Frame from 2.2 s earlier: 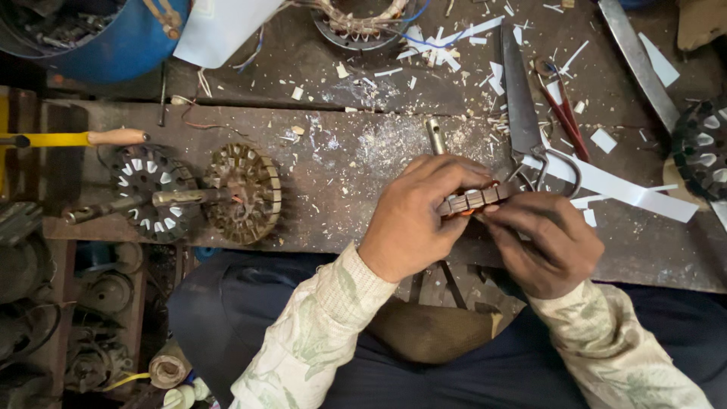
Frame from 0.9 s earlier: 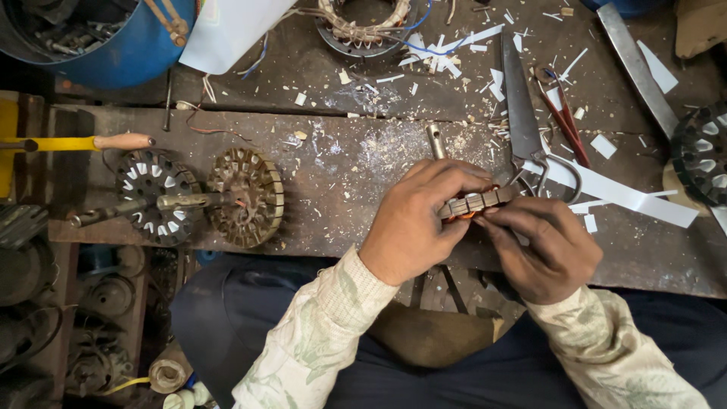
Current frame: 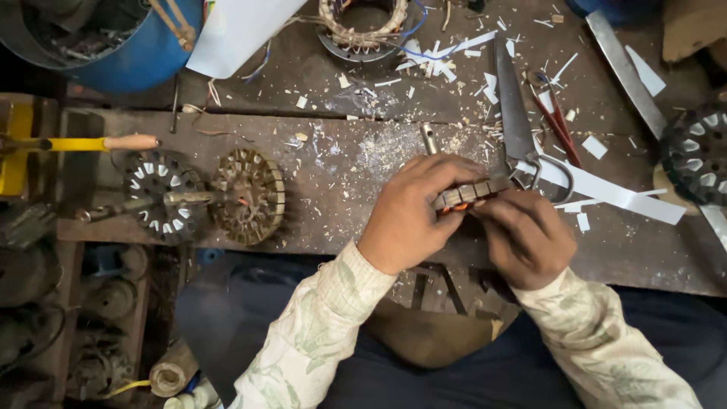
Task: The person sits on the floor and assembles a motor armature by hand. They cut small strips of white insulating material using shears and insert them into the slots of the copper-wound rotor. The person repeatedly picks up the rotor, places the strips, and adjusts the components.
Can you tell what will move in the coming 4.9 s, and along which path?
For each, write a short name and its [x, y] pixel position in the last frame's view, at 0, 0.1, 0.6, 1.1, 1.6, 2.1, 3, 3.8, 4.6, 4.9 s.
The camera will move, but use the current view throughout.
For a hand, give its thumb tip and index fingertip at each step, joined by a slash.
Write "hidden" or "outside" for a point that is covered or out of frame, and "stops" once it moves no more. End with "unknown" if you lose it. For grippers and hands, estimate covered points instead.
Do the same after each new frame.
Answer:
copper-wound rotor: [470, 194] [467, 187] [468, 191] [468, 190] [471, 187] [461, 175] [459, 177] [458, 166] [458, 157] [458, 157]
large metal shears: [519, 134] [519, 134] [519, 134] [519, 134] [519, 134] [519, 134] [519, 134] [519, 134] [519, 134] [536, 128]
left hand: [459, 210]/[475, 175] [460, 206]/[473, 172] [462, 207]/[474, 172] [460, 208]/[474, 172] [463, 206]/[482, 166] [450, 192]/[447, 174] [435, 188]/[445, 172] [445, 177]/[441, 159] [517, 255]/[542, 233] [545, 278]/[561, 245]
right hand: [488, 210]/[490, 198] [483, 207]/[490, 198] [483, 207]/[491, 194] [494, 213]/[490, 194] [485, 204]/[490, 190] [478, 199]/[478, 181] [474, 198]/[475, 183] [473, 178]/[475, 156] [546, 174]/[563, 145] [526, 177]/[541, 141]

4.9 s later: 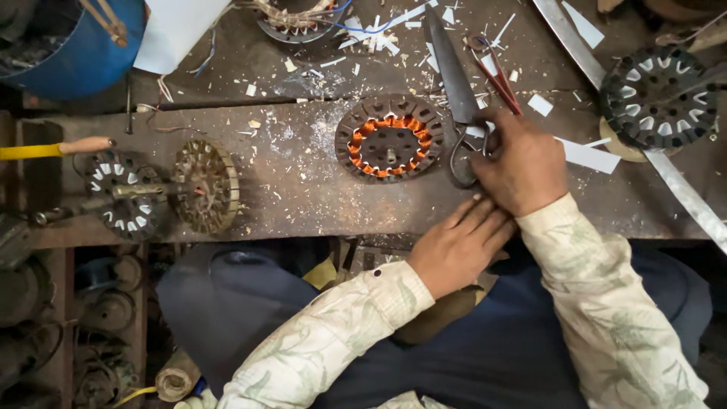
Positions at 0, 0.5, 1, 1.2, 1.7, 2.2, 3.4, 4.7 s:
large metal shears: [465, 107] [641, 76] [700, 90] [716, 98] outside [668, 187] [484, 200] [478, 199]
long white insulation strip: [582, 155] [582, 155] [582, 155] [582, 155] [561, 148] [585, 109] [511, 99] [532, 105]
left hand: [500, 251]/[511, 218] [496, 238]/[514, 215] [501, 187]/[508, 148] [497, 156]/[500, 127] [582, 155]/[600, 113] [530, 109]/[552, 85] [465, 127]/[463, 96] [448, 122]/[449, 103]
right hand: [473, 156]/[480, 120] [606, 137]/[653, 76] [671, 140]/[709, 86] [700, 133]/[726, 95] outside/[725, 120] [608, 226]/[602, 170] [459, 257]/[460, 204] [458, 255]/[457, 206]

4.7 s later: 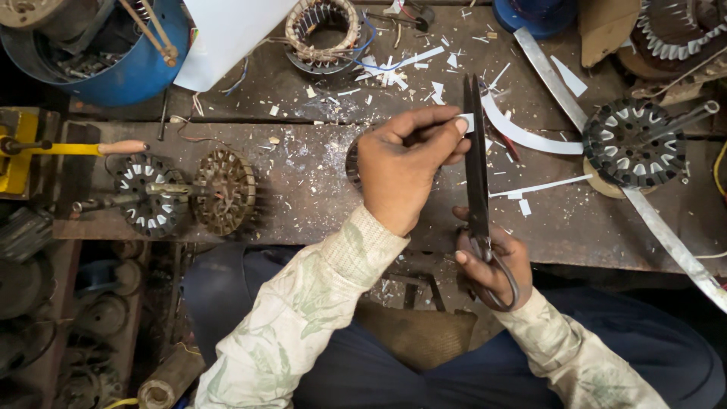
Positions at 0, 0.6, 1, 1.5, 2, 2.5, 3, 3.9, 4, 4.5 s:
large metal shears: [478, 204] [473, 207] [474, 206] [474, 206] [493, 154] [468, 138] stops
small white insulation piece: [466, 123] [461, 119] [459, 127] [457, 126] [349, 117] [428, 187] [436, 191] [429, 198] [428, 197] [434, 198]
left hand: [455, 127]/[455, 114] [452, 130]/[450, 111] [454, 137]/[451, 116] [453, 139]/[450, 116] [349, 122]/[347, 102] [420, 189]/[418, 175] [425, 190]/[425, 177] [424, 200]/[426, 196] [422, 198]/[421, 195] [426, 198]/[426, 192]
right hand: [460, 257]/[459, 216] [458, 270]/[453, 215] [457, 264]/[456, 213] [453, 259]/[457, 214] [485, 191]/[518, 158] [475, 186]/[478, 159] [448, 202]/[451, 183] [440, 208]/[440, 189] [439, 212]/[442, 190] [441, 210]/[446, 194]

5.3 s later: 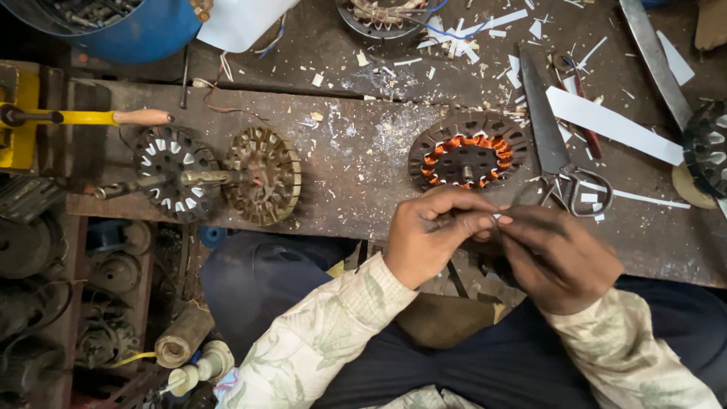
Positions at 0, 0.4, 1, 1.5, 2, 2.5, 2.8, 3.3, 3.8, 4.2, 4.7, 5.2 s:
copper-wound rotor: [468, 153] [468, 153] [468, 153] [484, 182] [484, 189] [486, 187] [491, 190] [491, 189] [495, 190] [484, 180] [485, 184] [487, 189]
small white insulation piece: [496, 217] [493, 222] [516, 187] [513, 195] [490, 203] [496, 207] [499, 205] [497, 199] [499, 200] [494, 189] [494, 196] [476, 183]
left hand: [485, 220]/[493, 210] [480, 221]/[480, 216] [473, 179]/[455, 128] [479, 201]/[494, 162] [473, 206]/[496, 168] [478, 203]/[493, 166] [481, 207]/[497, 171] [483, 207]/[501, 171] [480, 212]/[506, 172] [492, 205]/[497, 156] [490, 209]/[492, 167] [495, 206]/[494, 173]
right hand: [501, 234]/[510, 220] [504, 229]/[511, 214] [530, 193]/[540, 187] [522, 199]/[537, 195] [504, 225]/[499, 208] [500, 220]/[506, 214] [504, 216]/[511, 211] [516, 228]/[506, 202] [516, 230]/[507, 198] [533, 194]/[544, 182] [505, 204]/[519, 165] [507, 197]/[521, 179]

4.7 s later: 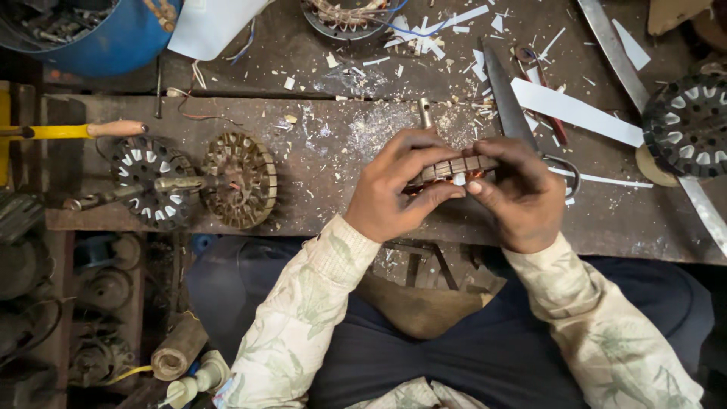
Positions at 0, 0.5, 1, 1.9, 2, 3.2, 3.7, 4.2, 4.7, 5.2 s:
copper-wound rotor: [452, 170] [454, 174] [433, 162] [424, 164] [425, 163] [423, 166] [423, 169] [428, 164] [432, 151] [434, 156]
small white insulation piece: [459, 180] [441, 169] [424, 158] [419, 160] [419, 159] hidden hidden hidden hidden hidden
left hand: [456, 192]/[453, 152] [460, 189]/[455, 157] [426, 176]/[413, 125] [422, 180]/[424, 168] [422, 182]/[424, 168] [422, 185]/[422, 175] [415, 183]/[420, 170] [424, 169]/[422, 162] [413, 171]/[429, 154] [410, 177]/[429, 163]
right hand: [471, 188]/[481, 150] [473, 181]/[484, 163] [460, 189]/[477, 156] [450, 195]/[473, 166] [449, 196]/[472, 167] [445, 204]/[466, 174] [447, 202]/[468, 176] [448, 178]/[467, 148] [446, 169]/[460, 155] [458, 169]/[460, 157]

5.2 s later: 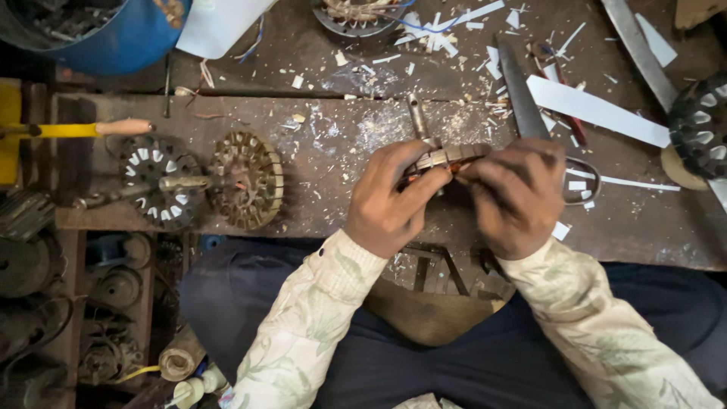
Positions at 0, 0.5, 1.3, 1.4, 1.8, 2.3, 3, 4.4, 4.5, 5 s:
copper-wound rotor: [448, 161] [446, 156] [425, 151] stops
large metal shears: [529, 123] [529, 123] [529, 123] [529, 123] [529, 123] [529, 123] [630, 162] [506, 246] [498, 246] [491, 240]
long white insulation strip: [598, 111] [598, 111] [603, 114] [600, 108] [579, 112] [464, 100] [485, 71] [535, 203] stops
left hand: [422, 182]/[443, 169] [425, 159]/[434, 141] [415, 151]/[378, 83] [405, 139]/[379, 82] [394, 149]/[364, 115] [373, 151]/[354, 127] [378, 126]/[375, 102] [471, 164]/[463, 144] [470, 168]/[462, 149] [466, 174]/[463, 150]
right hand: [472, 174]/[475, 162] [473, 158]/[466, 140] [557, 118]/[570, 86] [556, 112]/[568, 82] [582, 124]/[571, 104] [553, 178]/[582, 129] [616, 235]/[638, 163] [491, 312]/[480, 249] [482, 313]/[474, 248] [468, 292]/[472, 244]

